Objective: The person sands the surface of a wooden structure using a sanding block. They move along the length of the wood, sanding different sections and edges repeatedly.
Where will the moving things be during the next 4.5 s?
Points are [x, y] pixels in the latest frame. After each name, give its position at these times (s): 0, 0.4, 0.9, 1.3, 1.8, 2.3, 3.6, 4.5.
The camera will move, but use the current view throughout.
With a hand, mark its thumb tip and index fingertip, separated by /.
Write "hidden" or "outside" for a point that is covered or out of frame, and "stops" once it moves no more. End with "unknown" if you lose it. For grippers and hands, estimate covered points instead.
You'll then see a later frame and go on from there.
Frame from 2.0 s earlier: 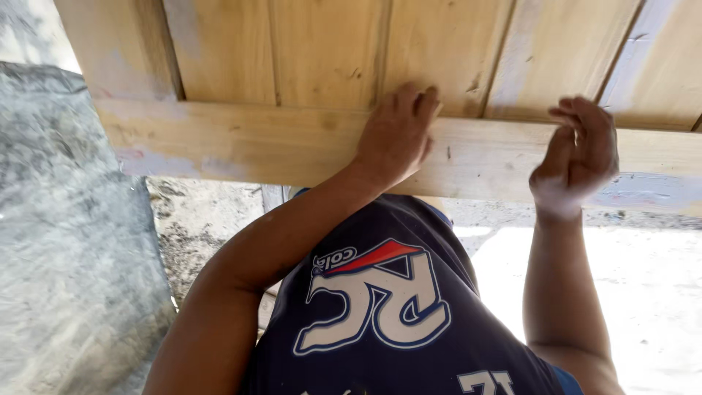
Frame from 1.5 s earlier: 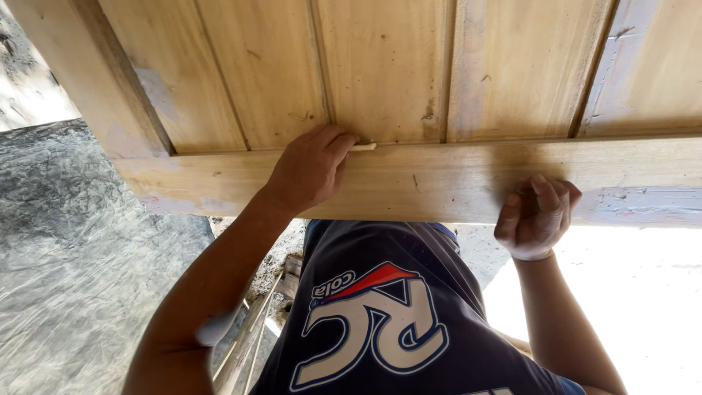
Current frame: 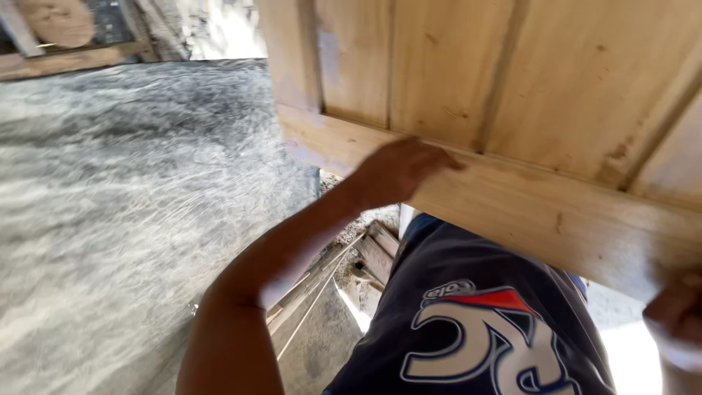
small wooden sanding block with sandpaper: [444, 161] [422, 138] [522, 172] [567, 183] outside outside [361, 138] [347, 118]
left hand: [434, 172]/[460, 168] [408, 142]/[419, 123] [515, 181]/[533, 163] [560, 194]/[580, 175] outside outside [316, 133]/[323, 126] [308, 115]/[319, 93]
right hand: [660, 278]/[669, 266] [690, 289]/[700, 278] [690, 281]/[696, 274] [699, 278]/outside outside outside [357, 136]/[356, 135] [352, 127]/[347, 121]

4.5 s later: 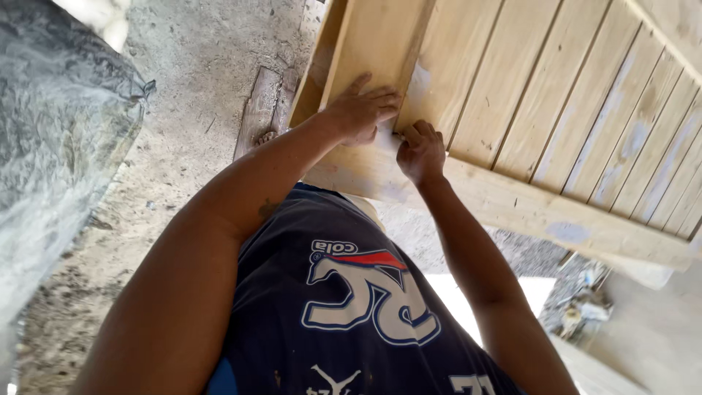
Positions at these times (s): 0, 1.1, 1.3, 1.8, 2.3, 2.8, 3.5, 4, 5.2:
small wooden sanding block with sandpaper: [409, 137] [543, 191] [511, 181] [426, 147] [465, 161] [464, 161] [584, 201] [511, 173] [576, 201]
left hand: [369, 126]/[395, 108] [444, 178]/[452, 165] [448, 175]/[452, 166] [370, 141]/[375, 137] [342, 126]/[361, 121] [412, 150]/[430, 146] [491, 190]/[505, 178] [475, 163]/[474, 164] [524, 190]/[525, 185]
right hand: [417, 145]/[410, 139] [539, 189]/[533, 183] [511, 183]/[506, 178] [418, 154]/[416, 140] [455, 161]/[446, 147] [463, 166]/[457, 158] [586, 199]/[575, 198] [511, 178]/[510, 169] [573, 202]/[577, 200]

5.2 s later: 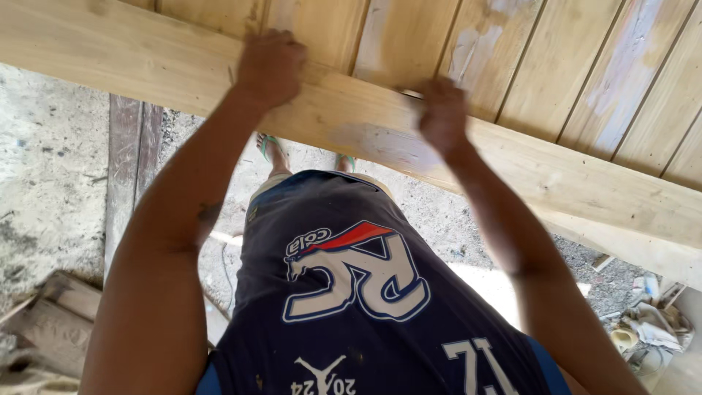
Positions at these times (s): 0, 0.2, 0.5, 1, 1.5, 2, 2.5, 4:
small wooden sanding block with sandpaper: [423, 98] [508, 124] [339, 59] outside [216, 25] [520, 127] [460, 98] [421, 98]
left hand: [293, 72]/[298, 64] [219, 53]/[228, 37] [141, 78]/[129, 51] [185, 242]/[167, 245] [108, 71]/[81, 37] [393, 116]/[384, 96] [325, 73]/[310, 62] [365, 112]/[373, 87]
right hand: [420, 101]/[425, 95] [491, 117]/[494, 113] [340, 67]/[336, 58] outside [208, 26]/[221, 13] [525, 134]/[516, 126] [470, 103]/[460, 102] [433, 108]/[431, 98]

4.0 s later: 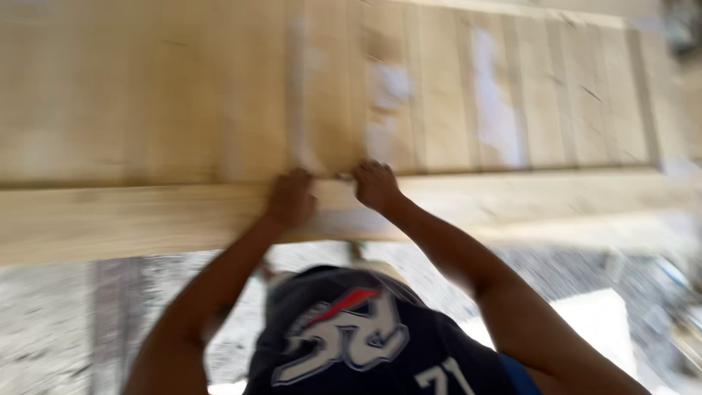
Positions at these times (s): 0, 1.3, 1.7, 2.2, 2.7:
small wooden sanding block with sandpaper: [355, 176] [492, 174] [631, 175] [554, 171] [336, 162]
left hand: [312, 195]/[313, 176] [335, 185]/[331, 181] [479, 190]/[475, 175] [407, 177]/[402, 167] [268, 181]/[265, 165]
right hand: [367, 180]/[363, 173] [493, 177]/[495, 172] [623, 173]/[616, 167] [544, 168]/[547, 163] [347, 175]/[343, 159]

